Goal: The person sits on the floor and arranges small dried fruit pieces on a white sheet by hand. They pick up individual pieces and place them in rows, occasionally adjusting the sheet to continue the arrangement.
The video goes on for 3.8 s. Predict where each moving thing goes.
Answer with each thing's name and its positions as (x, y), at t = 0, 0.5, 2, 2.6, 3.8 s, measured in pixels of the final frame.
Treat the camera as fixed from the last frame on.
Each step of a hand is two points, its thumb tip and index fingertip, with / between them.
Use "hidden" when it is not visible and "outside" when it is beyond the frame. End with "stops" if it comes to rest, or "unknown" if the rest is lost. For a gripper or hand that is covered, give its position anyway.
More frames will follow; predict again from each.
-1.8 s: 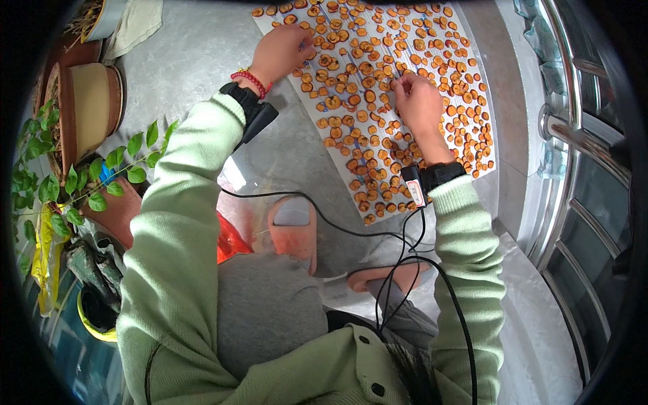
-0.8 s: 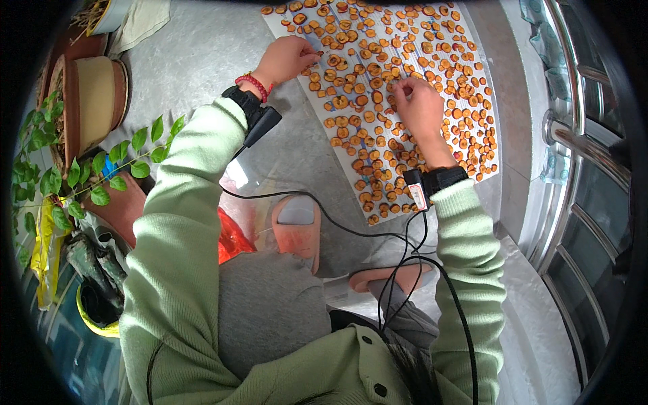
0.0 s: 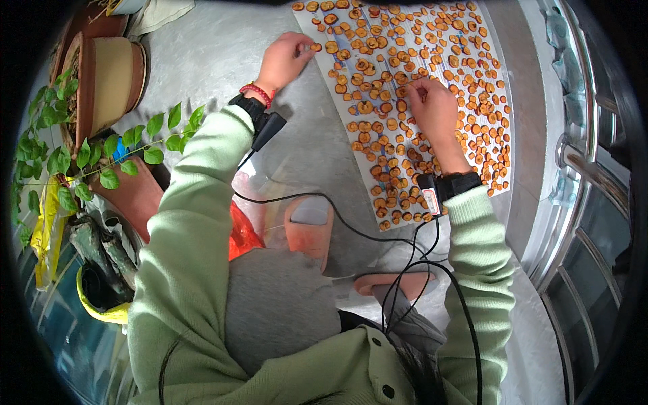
left hand: (312, 52)/(311, 44) (330, 55)/(331, 44) (316, 44)/(314, 40) (322, 45)/(319, 40) (307, 8)/(305, 9)
right hand: (409, 87)/(413, 87) (393, 83)/(398, 83) (394, 88)/(399, 88) stops

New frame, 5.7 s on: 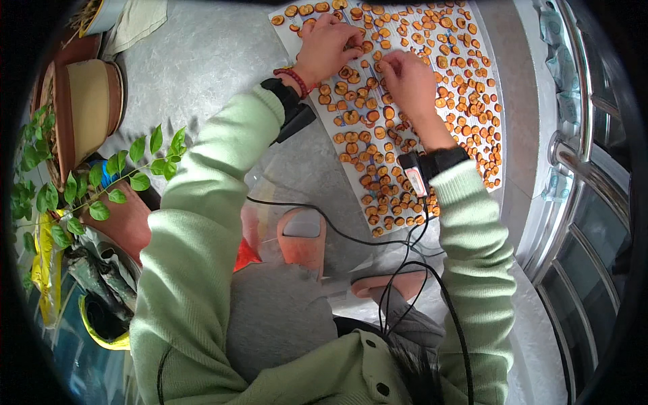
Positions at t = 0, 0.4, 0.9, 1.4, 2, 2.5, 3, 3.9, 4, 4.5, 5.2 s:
left hand: (359, 55)/(357, 45) (361, 51)/(360, 43) (349, 52)/(355, 45) (349, 51)/(354, 46) (350, 50)/(352, 44) (351, 49)/(352, 43) (364, 42)/(363, 34) (354, 47)/(355, 39) (353, 38)/(355, 30) (353, 23)/(352, 12) (349, 20)/(362, 10)
right hand: (383, 65)/(387, 62) (372, 49)/(372, 42) (378, 46)/(383, 41) (375, 48)/(378, 41) (380, 52)/(378, 40) (378, 52)/(378, 41) (378, 45)/(380, 39) (379, 50)/(384, 45) (380, 51)/(384, 47) (380, 45)/(387, 44) (382, 17)/(389, 9)

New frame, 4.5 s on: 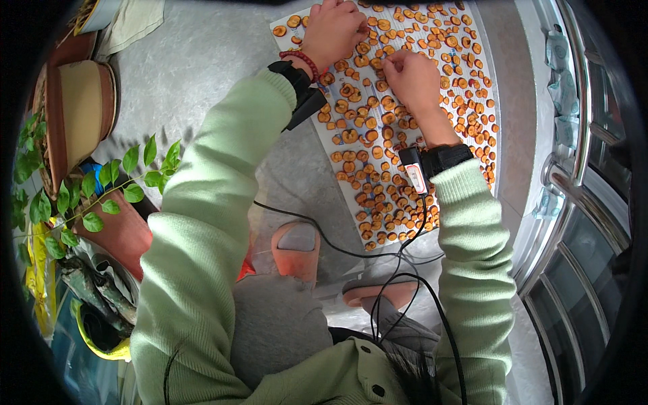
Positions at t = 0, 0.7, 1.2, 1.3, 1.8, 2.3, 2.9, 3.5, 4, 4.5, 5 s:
left hand: (356, 35)/(355, 23) (353, 33)/(366, 23) (363, 37)/(365, 28) (367, 35)/(366, 25) (365, 31)/(356, 26) (360, 12)/(357, 5) (360, 20)/(359, 11) (353, 12)/(356, 3) (354, 15)/(353, 11) stops
right hand: (383, 61)/(389, 60) (386, 30)/(393, 22) (393, 26)/(397, 23) (392, 28)/(392, 24) (398, 28)/(396, 21) (408, 12)/(411, 7) (413, 25)/(416, 18) (416, 15)/(421, 10) (414, 12)/(422, 10) (430, 18)/(433, 14) (408, 0)/outside

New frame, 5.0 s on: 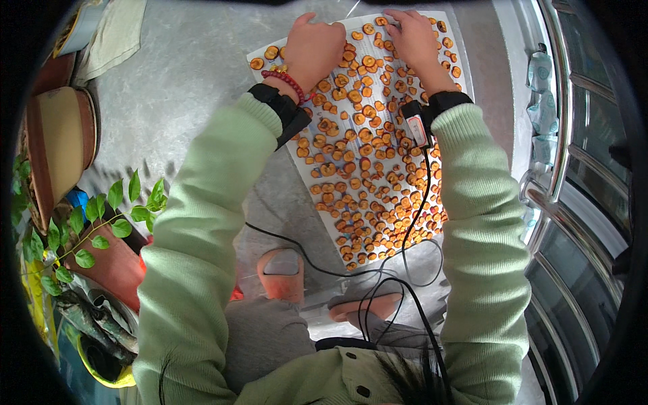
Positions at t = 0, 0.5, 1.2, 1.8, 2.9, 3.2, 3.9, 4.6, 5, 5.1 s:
red-skinned dried fruit piece: (382, 21) (415, 46) (492, 314) (498, 334) (398, 71) (363, 40) (363, 57) hidden hidden hidden
left hand: (333, 41)/(332, 38) (338, 37)/(333, 28) (490, 308)/(491, 304) (490, 335)/(502, 330) (398, 76)/(393, 72) (361, 37)/(355, 37) (363, 51)/(360, 41) (336, 70)/(360, 58) (340, 70)/(361, 60) (344, 70)/(363, 61)
right hand: (388, 22)/(388, 15) (412, 54)/(413, 51) (489, 309)/(492, 305) (491, 333)/(487, 331) (447, 247)/(441, 245) (427, 227)/(421, 226) (420, 221)/(415, 218) (378, 94)/(370, 61) (378, 100)/(374, 76) (391, 87)/(389, 71)

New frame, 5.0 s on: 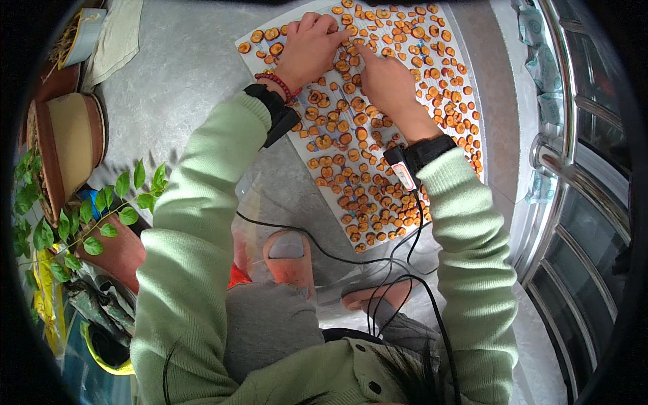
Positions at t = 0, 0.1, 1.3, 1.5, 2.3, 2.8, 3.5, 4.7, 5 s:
round yellow-orange dried fruit slice: hidden hidden hidden (398, 37) (414, 53) (406, 49) (428, 67) (393, 23) hidden
left hand: (329, 47)/(348, 35) (333, 47)/(350, 35) (359, 53)/(371, 47) (387, 47)/(395, 36) (413, 55)/(419, 45) (402, 50)/(405, 42) (422, 69)/(424, 60) (376, 32)/(370, 22) (277, 3)/outside
right hand: (370, 72)/(363, 49) (382, 57)/(377, 42) (429, 42)/(428, 35) (432, 41)/(431, 31) (443, 59)/(445, 55) (433, 39)/(436, 34) (431, 82)/(435, 81) (468, 222)/(470, 223) (465, 127)/(466, 124)

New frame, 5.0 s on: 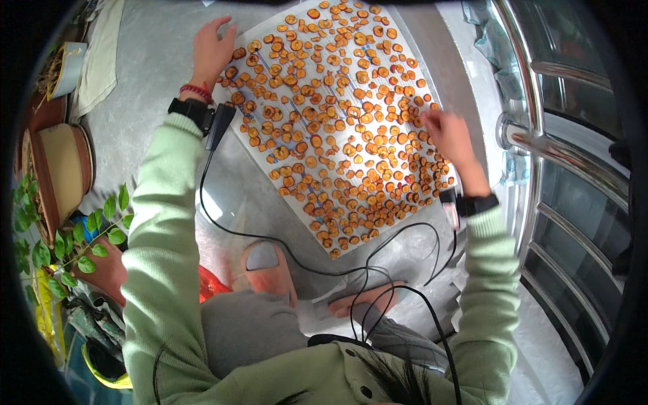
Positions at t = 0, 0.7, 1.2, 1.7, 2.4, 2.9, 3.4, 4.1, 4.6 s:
left hand: (232, 29)/(228, 21) (292, 58)/(293, 41) (305, 59)/(309, 43) (287, 58)/(290, 41) (283, 65)/(289, 49) (284, 65)/(292, 51) (288, 64)/(294, 50) (276, 67)/(284, 54) (280, 65)/(289, 53)
right hand: (424, 120)/(425, 117) (395, 37)/(401, 35) (376, 22)/(381, 19) (372, 16)/(378, 15) (383, 8)/outside (386, 6)/outside (382, 13)/(388, 8) (389, 1)/outside (385, 3)/(388, 1)

